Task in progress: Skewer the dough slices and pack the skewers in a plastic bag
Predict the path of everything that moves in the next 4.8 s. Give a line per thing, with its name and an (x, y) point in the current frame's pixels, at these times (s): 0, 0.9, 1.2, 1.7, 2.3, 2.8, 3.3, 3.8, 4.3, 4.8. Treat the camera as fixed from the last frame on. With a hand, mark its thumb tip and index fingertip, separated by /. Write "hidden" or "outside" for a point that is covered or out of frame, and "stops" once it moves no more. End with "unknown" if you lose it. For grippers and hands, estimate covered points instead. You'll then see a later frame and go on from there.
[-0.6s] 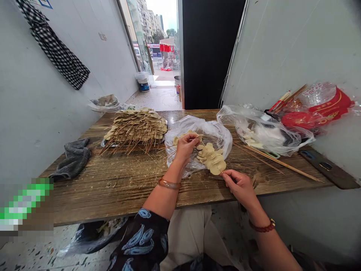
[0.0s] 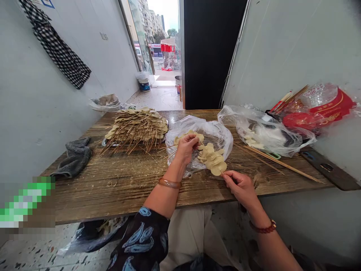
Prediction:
bamboo skewer loaded with dough slices: (215, 163) (215, 161) (216, 161) (216, 160) (215, 160) (219, 154) (209, 146) (196, 140) (192, 138) (192, 138)
pale dough slice: (199, 138) (202, 139) (203, 140) (206, 142) (207, 146) (211, 137) (198, 133) hidden hidden hidden
left hand: (201, 138)/(198, 138) (203, 140)/(199, 139) (205, 142)/(201, 141) (207, 139)/(207, 141) (210, 142)/(205, 146) (193, 130)/(194, 134) (174, 127)/(178, 130) (162, 123)/(167, 125) (158, 135)/(163, 132) (194, 162)/(192, 161)
right hand: (224, 176)/(221, 178) (225, 174)/(221, 178) (225, 174)/(221, 178) (226, 174)/(222, 176) (224, 174)/(220, 177) (226, 172)/(223, 173) (207, 160)/(208, 161) (190, 144)/(191, 147) (168, 150)/(169, 153) (252, 159)/(247, 157)

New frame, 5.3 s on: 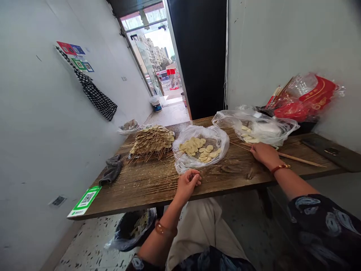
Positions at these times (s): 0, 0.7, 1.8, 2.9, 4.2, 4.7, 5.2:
thin bamboo skewer: (246, 148) (246, 149) (220, 145) (221, 145) (216, 154) stops
pale dough slice: hidden hidden hidden (204, 155) (192, 141) stops
left hand: (200, 174)/(200, 174) (200, 175)/(200, 174) (208, 147)/(211, 148) (206, 157)/(206, 156) (194, 141)/(191, 142) stops
right hand: (251, 150)/(253, 152) (249, 151)/(251, 153) (215, 140)/(211, 139) (215, 140)/(213, 140) (209, 151)/(204, 151) stops

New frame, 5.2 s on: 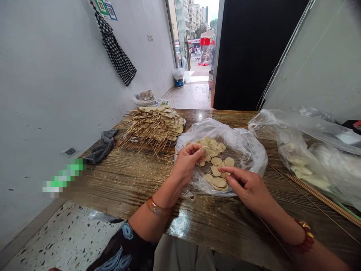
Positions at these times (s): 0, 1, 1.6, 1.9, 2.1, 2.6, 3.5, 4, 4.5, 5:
thin bamboo skewer: (242, 193) (243, 191) (240, 190) (240, 189) (240, 190) (242, 189) (244, 193) (245, 183) (249, 170) (249, 169)
pale dough slice: (205, 152) (209, 150) (207, 151) (208, 152) (207, 152) (210, 153) (218, 157) (228, 163) (238, 153) (237, 155)
pale dough slice: hidden hidden hidden hidden hidden hidden hidden hidden (220, 179) (219, 167)
left hand: (207, 150)/(204, 150) (211, 154)/(206, 153) (209, 152)/(204, 151) (209, 154)/(205, 152) (210, 154)/(205, 153) (213, 154)/(207, 153) (220, 155)/(215, 164) (229, 165)/(224, 173) (222, 189)/(224, 182) (219, 165)/(218, 166)
right hand: (227, 176)/(218, 171) (227, 175)/(218, 170) (226, 176)/(217, 169) (227, 176)/(217, 168) (226, 176)/(217, 168) (226, 175)/(219, 171) (226, 172)/(222, 174) (230, 169)/(227, 174) (241, 161)/(238, 165) (241, 163)/(238, 166)

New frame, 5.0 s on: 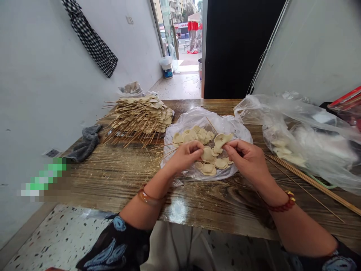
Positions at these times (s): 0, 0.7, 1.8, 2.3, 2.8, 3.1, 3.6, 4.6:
thin bamboo skewer: (234, 154) (221, 162) (219, 162) stops
pale dough slice: (223, 141) (212, 154) (211, 154) (210, 154) stops
pale dough slice: (206, 154) (183, 136) (185, 135) (187, 134) (187, 135) (188, 135) (192, 138) (199, 147)
left hand: (206, 152)/(206, 154) (185, 135)/(184, 134) (189, 137)/(187, 137) (187, 136)/(185, 135) (187, 137)/(186, 136) (188, 137)/(187, 136) (192, 140)/(190, 135) (190, 135)/(196, 137)
right hand: (226, 148)/(224, 152) (217, 161)/(216, 166) (215, 161)/(214, 165) (215, 161)/(213, 165) (214, 162)/(212, 164) (214, 161)/(213, 165) (213, 161)/(213, 165) (211, 161)/(209, 163)

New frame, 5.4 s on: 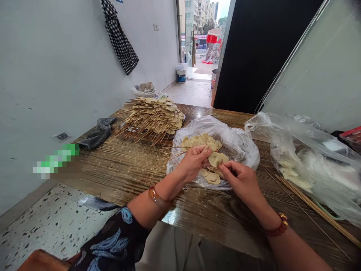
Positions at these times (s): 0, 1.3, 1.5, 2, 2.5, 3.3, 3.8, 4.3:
thin bamboo skewer: (226, 170) (238, 161) (237, 160) (237, 160) (237, 159) (236, 160) (234, 161) (225, 171)
pale dough slice: (221, 163) (233, 151) (232, 152) (232, 151) (232, 151) (231, 151) (228, 154) (220, 165)
pale dough slice: (215, 159) (227, 142) (227, 142) (227, 142) (226, 142) (226, 142) (223, 145) (211, 157)
oval dough slice: hidden (214, 176) (213, 166) (211, 165) (207, 168) (206, 176) stops
pale dough slice: hidden hidden hidden hidden (207, 162) (209, 157) (202, 149) (193, 139)
left hand: (215, 149)/(217, 153) (215, 174)/(215, 176) (216, 162)/(213, 163) (210, 163)/(218, 161) (205, 164)/(208, 166) (209, 158)/(209, 154) (208, 148)/(203, 142) (197, 141)/(194, 138)
right hand: (221, 166)/(219, 171) (235, 158)/(232, 162) (235, 158)/(232, 163) (235, 158)/(231, 163) (234, 159)/(231, 163) (234, 159)/(231, 163) (231, 161)/(229, 164) (224, 170)/(223, 177)

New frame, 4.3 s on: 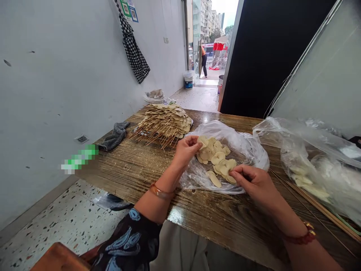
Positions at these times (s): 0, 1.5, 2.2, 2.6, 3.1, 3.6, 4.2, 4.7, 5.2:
thin bamboo skewer: (234, 175) (233, 175) (232, 175) (231, 175) (230, 175) (229, 174) (228, 172) stops
pale dough slice: (202, 142) (197, 138) (199, 139) (198, 138) (200, 140) (202, 141) (209, 146) (211, 145) (210, 153)
left hand: (205, 144)/(202, 141) (199, 141)/(197, 136) (201, 143)/(199, 138) (199, 140)/(196, 138) (201, 142)/(199, 140) (203, 143)/(201, 140) (211, 147)/(205, 137) (214, 146)/(217, 146) (212, 145)/(213, 145)
right hand: (232, 173)/(231, 180) (231, 173)/(232, 181) (230, 173)/(230, 180) (230, 173)/(229, 179) (229, 173)/(228, 178) (229, 173)/(227, 179) (226, 170)/(227, 179) (226, 171)/(227, 178) (225, 172)/(222, 176)

